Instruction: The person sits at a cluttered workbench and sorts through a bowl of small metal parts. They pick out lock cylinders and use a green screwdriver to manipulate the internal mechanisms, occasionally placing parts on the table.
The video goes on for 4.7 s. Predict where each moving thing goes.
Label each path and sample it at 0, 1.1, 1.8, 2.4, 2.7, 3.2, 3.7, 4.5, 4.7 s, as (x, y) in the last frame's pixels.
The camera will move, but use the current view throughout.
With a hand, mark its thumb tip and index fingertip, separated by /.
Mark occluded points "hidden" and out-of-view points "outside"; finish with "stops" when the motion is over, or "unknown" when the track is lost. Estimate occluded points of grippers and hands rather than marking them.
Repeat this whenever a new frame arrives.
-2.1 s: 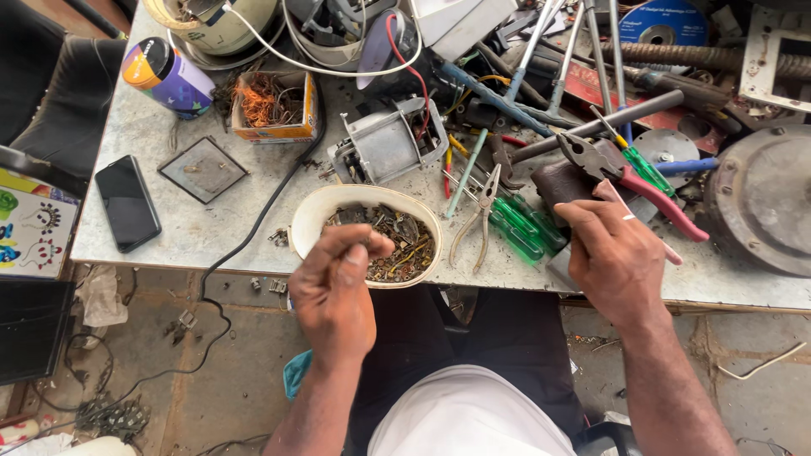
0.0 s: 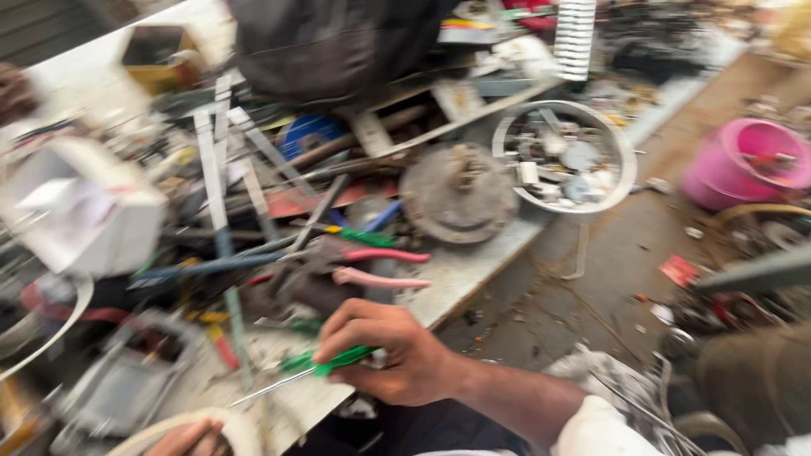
small green-handled screwdriver: (324, 367) (247, 418) (252, 421) (268, 415) (277, 411) (271, 412) (273, 403) (269, 405) (266, 410)
right hand: (331, 384)/(319, 362) (261, 422)/(231, 417) (266, 426)/(241, 419) (280, 423)/(266, 404) (287, 419)/(274, 399) (281, 419)/(269, 401) (281, 414)/(263, 394) (276, 414)/(261, 395) (278, 412)/(256, 403)

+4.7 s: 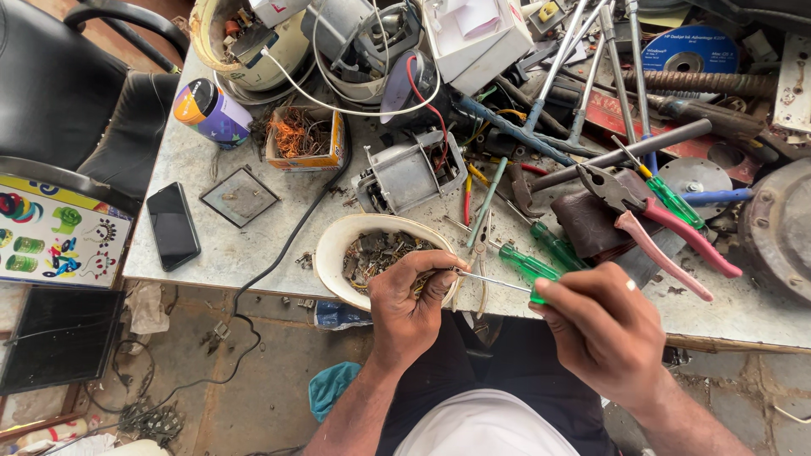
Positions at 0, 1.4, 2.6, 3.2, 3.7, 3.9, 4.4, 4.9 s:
left hand: (455, 272)/(455, 263) (446, 274)/(439, 264) (448, 277)/(445, 277) (446, 279)/(446, 279) (448, 281)/(445, 280) (447, 282)/(447, 279) (446, 283)/(443, 278) (444, 280)/(441, 276)
right hand: (539, 301)/(542, 283) (523, 303)/(532, 281) (533, 305)/(538, 289) (534, 312)/(539, 283) (534, 314)/(541, 284) (545, 312)/(539, 292) (530, 315)/(539, 288) (528, 311)/(534, 291)

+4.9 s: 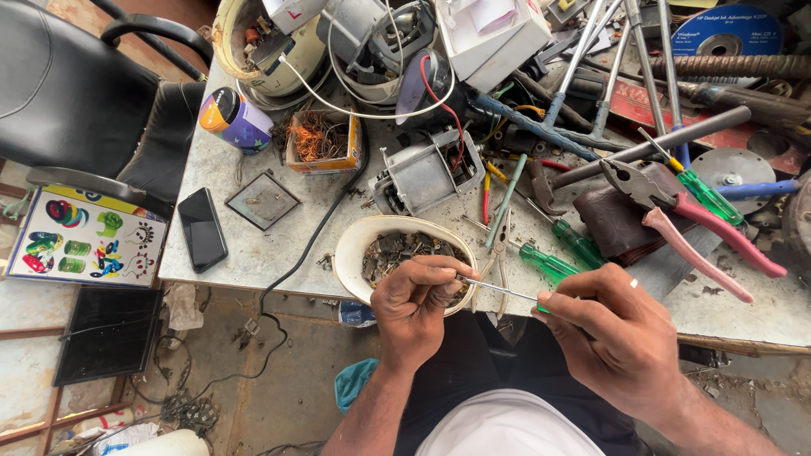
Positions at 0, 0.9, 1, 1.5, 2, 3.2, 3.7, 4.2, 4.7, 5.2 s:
small green-handled screwdriver: (544, 303) (547, 303) (547, 302) (548, 298) (546, 300) (548, 296) (551, 296) (552, 291) (534, 287) (536, 278)
small metal lock part: (457, 276) (461, 278) (462, 278) (463, 278) (465, 278) (465, 275) (467, 275) (467, 276) (480, 274) (475, 268)
left hand: (454, 283)/(451, 279) (459, 285)/(457, 280) (459, 285)/(458, 280) (460, 285)/(459, 282) (461, 282)/(460, 280) (462, 282)/(460, 277) (465, 280)/(464, 270) (466, 279)/(467, 266) (478, 280)/(474, 267) (474, 278)/(469, 262)
right hand: (541, 315)/(546, 296) (545, 319)/(549, 292) (548, 317)/(546, 295) (549, 317)/(548, 295) (548, 315)/(545, 293) (549, 316)/(551, 287) (545, 308)/(550, 286) (562, 310)/(546, 286) (497, 290)/(501, 269) (498, 274)/(497, 263)

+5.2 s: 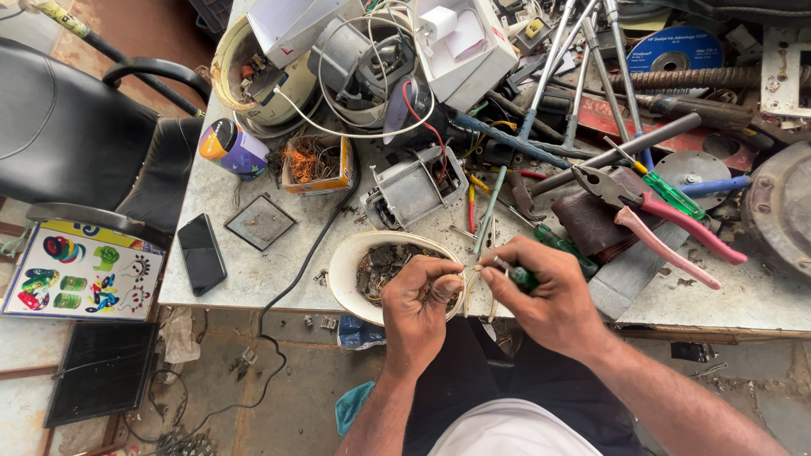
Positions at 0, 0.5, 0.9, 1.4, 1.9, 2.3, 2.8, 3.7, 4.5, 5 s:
small green-handled screwdriver: (521, 277) (515, 273) (520, 245) (529, 227) (545, 201) (539, 211) (553, 211) (490, 259) (450, 293) (526, 283)
small metal lock part: (464, 271) (461, 267) hidden hidden hidden hidden (447, 259) (449, 270) (408, 316) (321, 275)
left hand: (463, 280)/(458, 266) (459, 270)/(456, 260) (480, 277)/(474, 272) (479, 279)/(472, 272) (461, 273)/(457, 269) (454, 270)/(448, 266) (442, 265)/(443, 254) (448, 282)/(441, 265) (399, 316)/(394, 310) (320, 275)/(316, 267)
right hand: (485, 275)/(484, 265) (483, 273)/(480, 265) (491, 243)/(487, 240) (497, 229)/(496, 223) (512, 208)/(508, 194) (508, 216)/(510, 203) (516, 223)/(515, 209) (457, 277)/(454, 267) (423, 309)/(419, 301) (501, 289)/(495, 274)

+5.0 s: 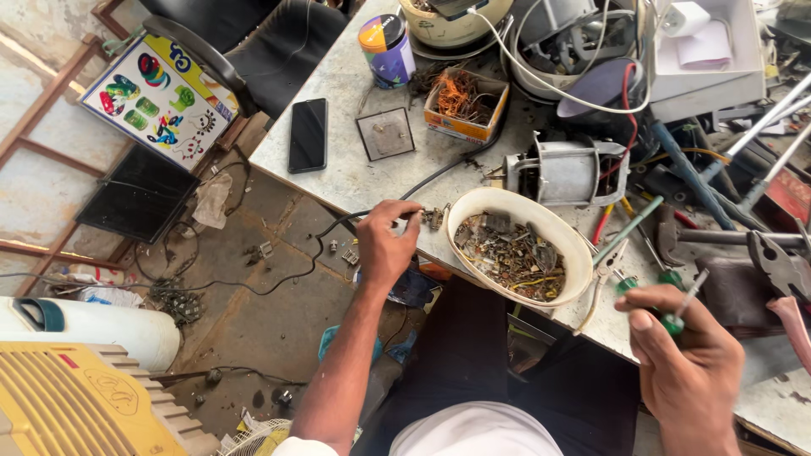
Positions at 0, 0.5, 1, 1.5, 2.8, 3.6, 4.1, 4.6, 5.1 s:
small green-handled screwdriver: (673, 322) (705, 344) (707, 349) (728, 368) (741, 352) (727, 359) (734, 363) (733, 364) (721, 370)
left hand: (417, 214)/(417, 204) (409, 213)/(408, 198) (397, 231)/(402, 219) (465, 253)/(468, 245) (488, 224)/(497, 201) (642, 254)/(640, 260) (628, 253)/(627, 256) (640, 249)/(641, 246) (430, 122)/(427, 117)
right hand: (638, 315)/(635, 298) (672, 332)/(666, 322) (676, 336)/(672, 329) (693, 360)/(696, 344) (733, 357)/(760, 353) (717, 358)/(738, 348) (718, 361)/(747, 351) (719, 362)/(747, 352) (712, 366)/(731, 363)

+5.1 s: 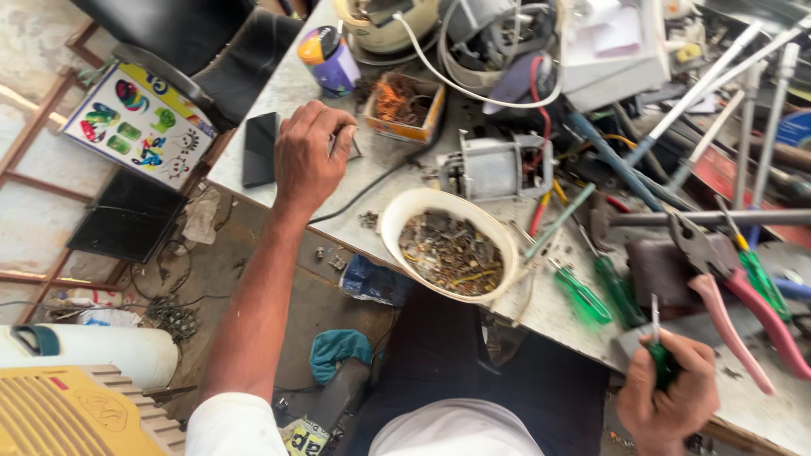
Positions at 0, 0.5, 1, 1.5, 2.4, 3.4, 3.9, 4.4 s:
small green-handled screwdriver: (656, 348) (668, 344) (657, 346) (650, 340) (636, 297) hidden hidden hidden
left hand: (355, 127)/(351, 123) (309, 123)/(305, 118) (331, 181)/(328, 174) (321, 145)/(319, 144) (465, 210)/(463, 199) (533, 213)/(542, 202) (531, 216)/(540, 205) (540, 203)/(545, 200)
right hand: (648, 345)/(665, 341) (654, 347)/(675, 343) (645, 342)/(665, 338) (640, 339)/(658, 329) (629, 310)/(638, 288) (565, 232)/(570, 223) (570, 241)/(579, 229) (589, 236)/(599, 229)

